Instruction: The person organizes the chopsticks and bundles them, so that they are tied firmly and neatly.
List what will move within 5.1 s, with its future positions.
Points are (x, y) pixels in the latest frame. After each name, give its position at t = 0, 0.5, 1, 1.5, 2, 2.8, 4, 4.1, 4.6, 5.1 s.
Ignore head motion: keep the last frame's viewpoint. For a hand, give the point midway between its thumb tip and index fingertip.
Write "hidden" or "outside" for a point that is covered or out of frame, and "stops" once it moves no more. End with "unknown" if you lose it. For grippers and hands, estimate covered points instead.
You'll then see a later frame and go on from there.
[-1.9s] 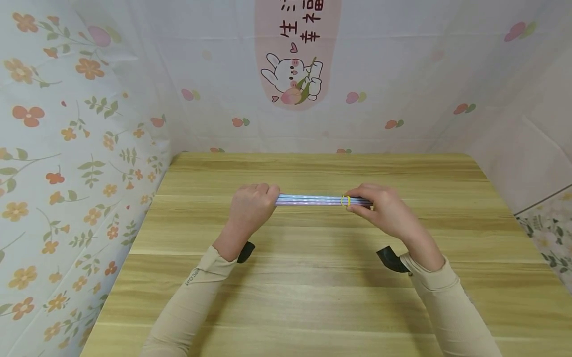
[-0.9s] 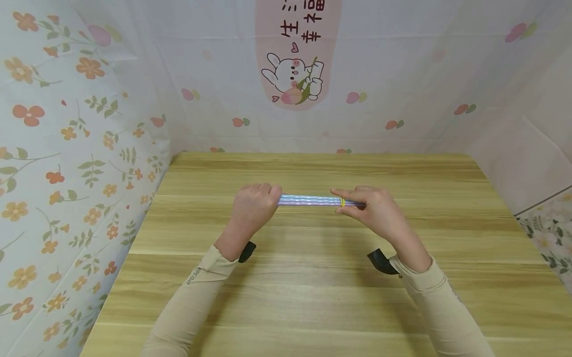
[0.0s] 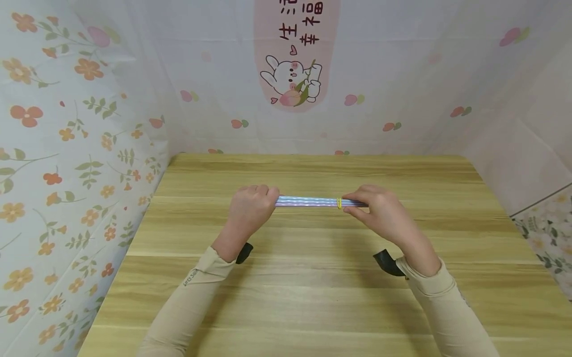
right hand: (347, 207) (342, 206) (333, 205) (332, 205) (341, 206) (333, 207) (335, 206) (339, 207) (340, 209) (332, 210)

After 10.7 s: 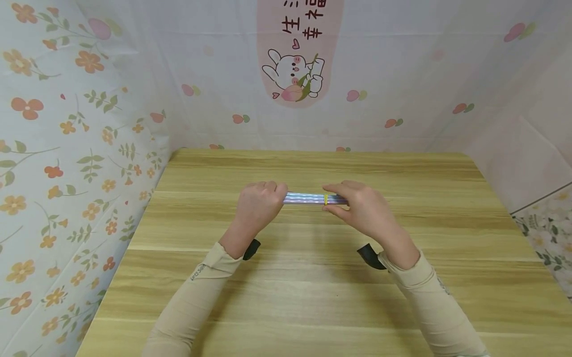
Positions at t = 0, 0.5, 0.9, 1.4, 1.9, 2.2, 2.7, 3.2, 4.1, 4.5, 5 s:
right hand: (328, 202) (330, 206) (328, 207) (324, 205) (317, 201) (321, 202) (329, 205) (327, 207) (317, 201) (327, 206) (328, 206)

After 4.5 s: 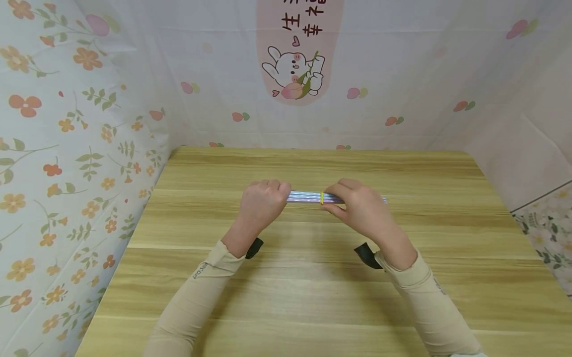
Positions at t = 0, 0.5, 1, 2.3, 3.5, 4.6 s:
yellow rubber band: (322, 197) (322, 197) (321, 199) (319, 198) (316, 198) (309, 195)
right hand: (327, 205) (328, 204) (325, 206) (324, 203) (314, 200) (348, 202)

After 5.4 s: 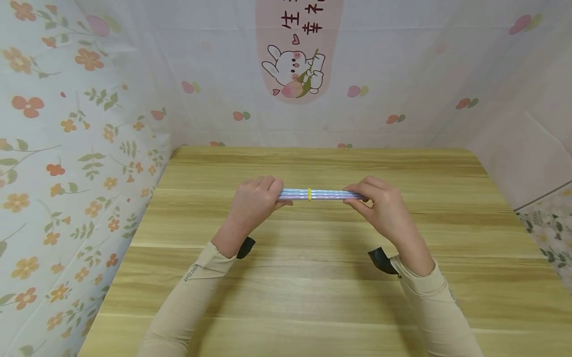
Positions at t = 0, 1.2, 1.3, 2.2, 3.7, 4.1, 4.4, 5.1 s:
bundle of blue-purple chopsticks: (312, 194) (321, 189) (321, 191) (317, 200) (311, 211) (310, 213) stops
yellow rubber band: (310, 194) (321, 189) (320, 191) (316, 200) (310, 211) (309, 213) stops
left hand: (286, 198) (284, 187) (284, 188) (282, 199) (281, 212) (280, 213) (279, 216) (279, 218)
right hand: (349, 200) (359, 196) (359, 196) (355, 206) (344, 215) (343, 216) (341, 219) (339, 220)

